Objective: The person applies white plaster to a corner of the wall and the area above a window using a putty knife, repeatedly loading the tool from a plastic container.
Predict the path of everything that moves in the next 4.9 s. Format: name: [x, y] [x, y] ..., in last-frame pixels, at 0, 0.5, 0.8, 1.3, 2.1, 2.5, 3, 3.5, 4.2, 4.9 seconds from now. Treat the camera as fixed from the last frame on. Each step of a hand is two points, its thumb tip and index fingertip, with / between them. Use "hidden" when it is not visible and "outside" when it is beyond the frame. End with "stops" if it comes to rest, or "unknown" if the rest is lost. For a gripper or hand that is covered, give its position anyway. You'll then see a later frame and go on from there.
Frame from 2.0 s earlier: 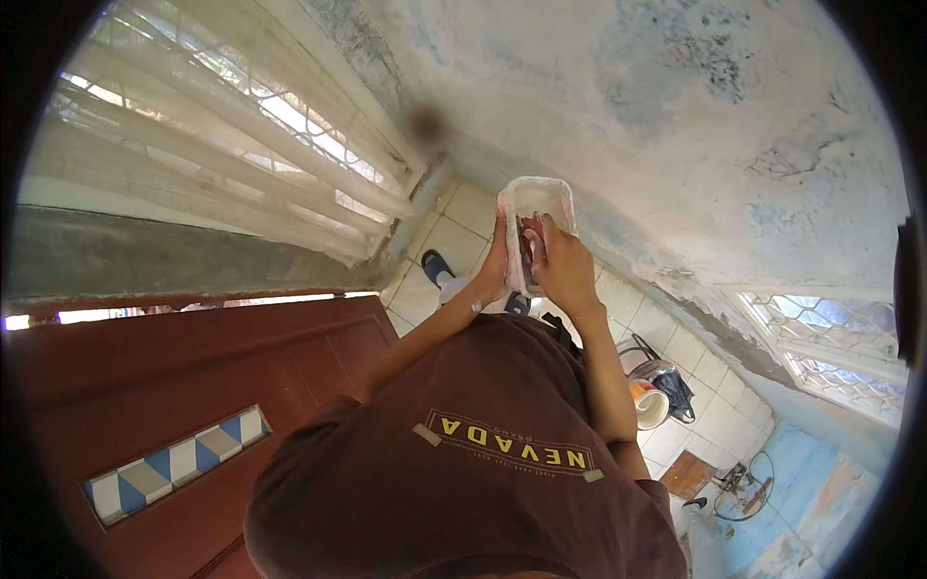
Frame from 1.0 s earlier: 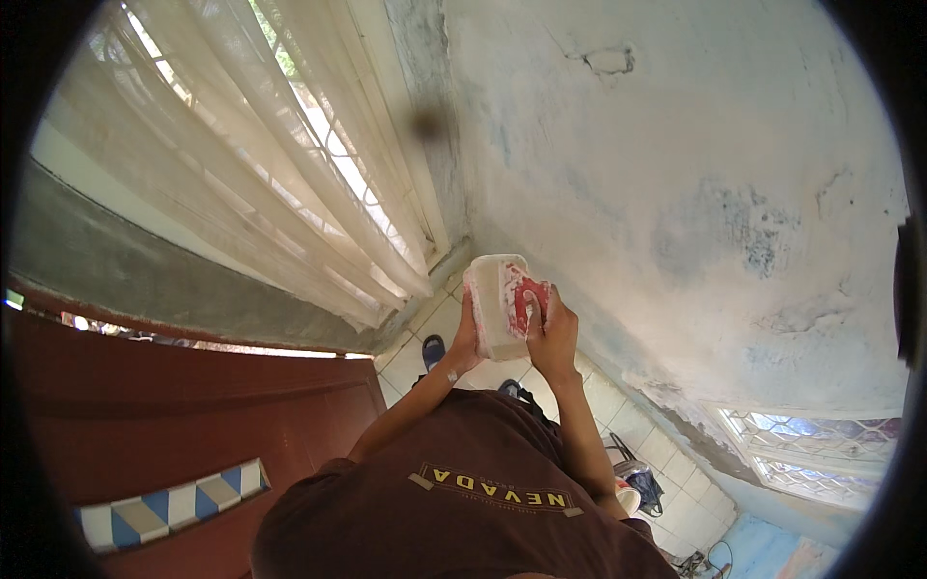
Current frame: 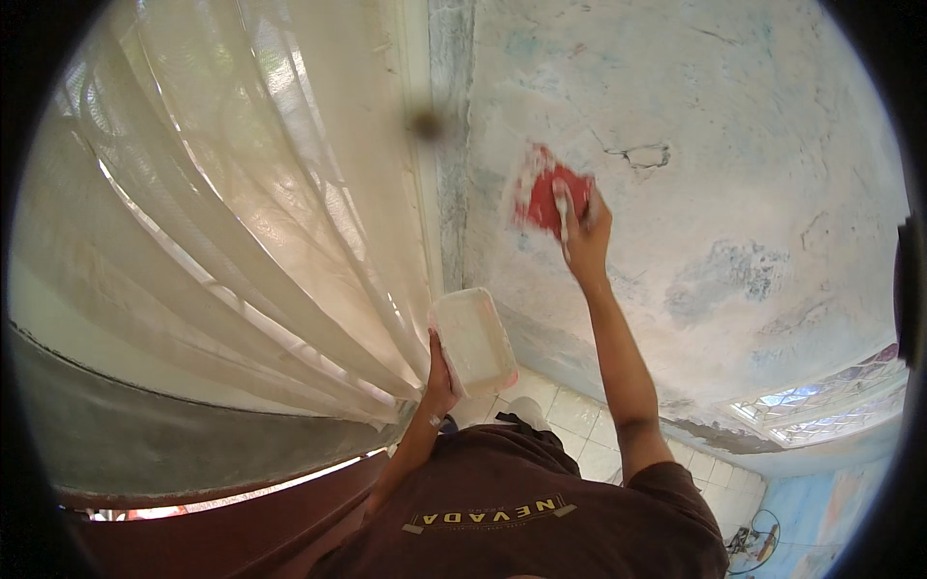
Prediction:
plaster-coated plastic container: [474, 342] [473, 328] [477, 313] [471, 300] [465, 295] stops
red putty knife: [547, 194] [495, 44] [499, 42] [503, 50] [503, 52] [500, 50] [506, 52] [504, 46] [502, 49] [459, 82]
left hand: [430, 329]/[470, 320] [429, 316]/[474, 307] [436, 302]/[481, 293] [428, 294]/[466, 283] stops
right hand: [561, 189]/[565, 190] [499, 41]/[503, 40] [499, 41]/[501, 43] [501, 48]/[501, 49] [503, 52]/[503, 52] [498, 51]/[500, 51] [505, 49]/[508, 54] [507, 46]/[509, 47] [497, 49]/[503, 43] [465, 95]/[468, 91]

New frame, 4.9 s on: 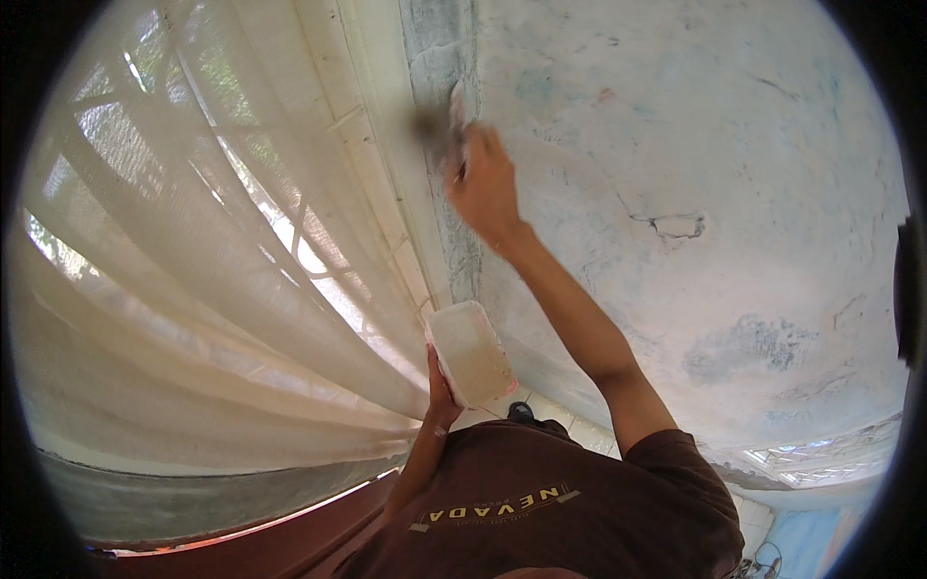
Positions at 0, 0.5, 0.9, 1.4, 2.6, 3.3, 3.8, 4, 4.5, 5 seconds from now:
plaster-coated plastic container: [466, 350] [470, 358] [470, 359] [472, 358] [462, 359] [467, 359] [466, 360] [467, 368] [479, 394] [494, 414]
red putty knife: [455, 133] [503, 129] [505, 134] [495, 153] [438, 152] [497, 62] [529, 104] [496, 285] [481, 393] [499, 414]
left hand: [431, 348]/[467, 336] [428, 352]/[464, 340] [427, 354]/[461, 341] [429, 351]/[462, 340] [422, 354]/[454, 337] [428, 355]/[460, 339] [425, 356]/[457, 337] [421, 360]/[453, 342] [441, 381]/[484, 371] [460, 401]/[500, 392]
right hand: [462, 150]/[466, 144] [506, 137]/[510, 140] [506, 142]/[510, 139] [484, 161]/[491, 155] [439, 156]/[436, 127] [483, 80]/[489, 75] [539, 116]/[541, 105] [509, 270]/[515, 261] [492, 396]/[497, 379] [505, 422]/[509, 407]

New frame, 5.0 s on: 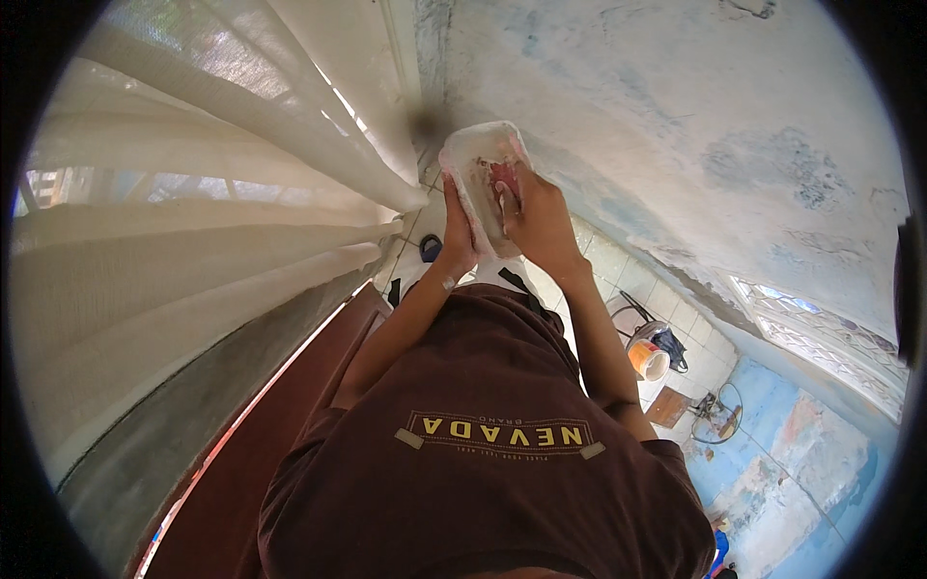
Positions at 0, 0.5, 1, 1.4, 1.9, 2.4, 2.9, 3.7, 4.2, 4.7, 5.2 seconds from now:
plaster-coated plastic container: [488, 188] [494, 189] [494, 188] [490, 192] [495, 191] [489, 194] [486, 189] [477, 180] [447, 161] [462, 144] [461, 137]
red putty knife: [501, 184] [527, 174] [501, 195] [531, 177] [495, 198] [509, 190] [542, 186] [576, 151] hidden hidden hidden
left hand: [444, 174]/[493, 160] [448, 170]/[498, 159] [448, 168]/[495, 158] [443, 171]/[498, 162] [443, 170]/[495, 163] [446, 172]/[497, 164] [438, 170]/[490, 162] [427, 159]/[475, 153] [394, 155]/[439, 135] [405, 133]/[453, 118] [405, 125]/[456, 110]
right hand: [511, 195]/[514, 174] [529, 174]/[533, 165] [514, 198]/[516, 177] [533, 183]/[535, 170] [510, 198]/[515, 188] [508, 196]/[516, 185] [554, 178]/[564, 160] [586, 147]/[601, 142] unknown

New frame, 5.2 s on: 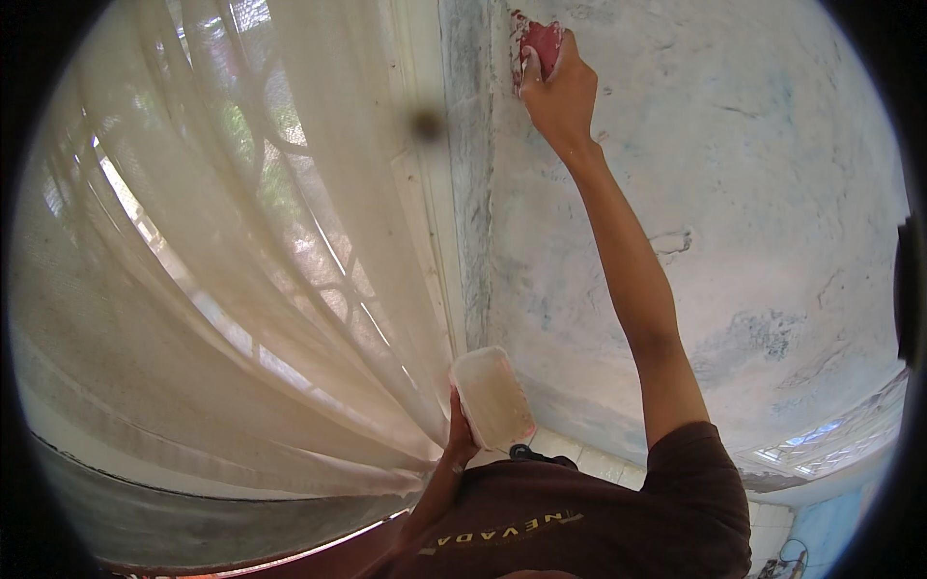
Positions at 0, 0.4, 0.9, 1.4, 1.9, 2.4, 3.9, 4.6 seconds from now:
red putty knife: [535, 52] [519, 82] [528, 82] [528, 78] [534, 43] [539, 7] [527, 59] [531, 8]
right hand: [531, 55]/[545, 43] [515, 85]/[526, 72] [524, 85]/[536, 72] [526, 79]/[534, 72] [526, 49]/[535, 34] [538, 3]/outside [519, 65]/[524, 55] [530, 4]/outside

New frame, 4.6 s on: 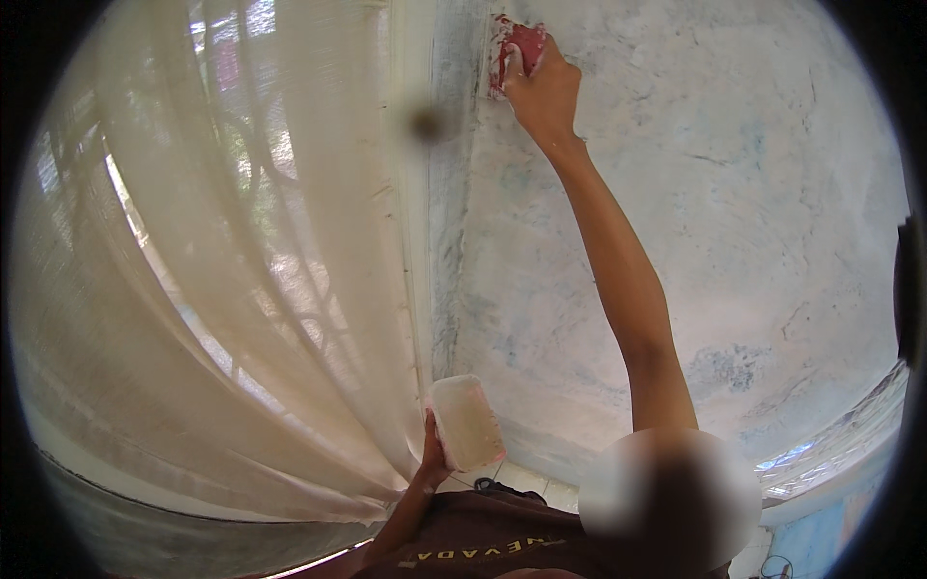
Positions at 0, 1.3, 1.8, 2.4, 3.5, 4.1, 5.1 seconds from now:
plaster-coated plastic container: [466, 423] hidden [458, 450] [474, 452] [533, 508] [566, 520] [568, 538]
red putty knife: [517, 55] [641, 86] [525, 80] [531, 436] [578, 493] [613, 496] [639, 474]
right hand: [516, 51]/[528, 38] [638, 79]/[651, 71] [526, 78]/[536, 70] [532, 447]/[533, 432] [590, 486]/[586, 476] [625, 489]/[619, 482] [651, 472]/[649, 469]

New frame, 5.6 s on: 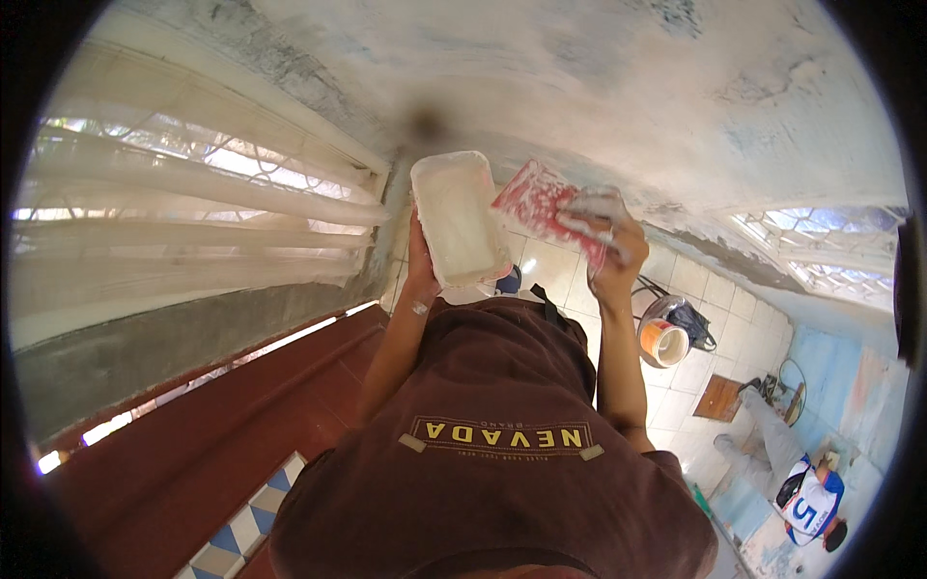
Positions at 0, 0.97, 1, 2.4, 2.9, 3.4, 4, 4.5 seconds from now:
plaster-coated plastic container: [461, 224] [367, 152] [364, 150] [340, 136] [356, 139] [343, 144] [335, 146] [344, 148]
red putty knife: [550, 210] outside hidden hidden hidden hidden hidden outside
left hand: [416, 206]/[453, 191] [327, 152]/[359, 136] [324, 150]/[357, 134] [300, 132]/[338, 118] [316, 134]/[355, 120] [303, 140]/[341, 123] [298, 139]/[335, 121] [307, 142]/[344, 126]
right hand: [571, 232]/[570, 209] outside unknown

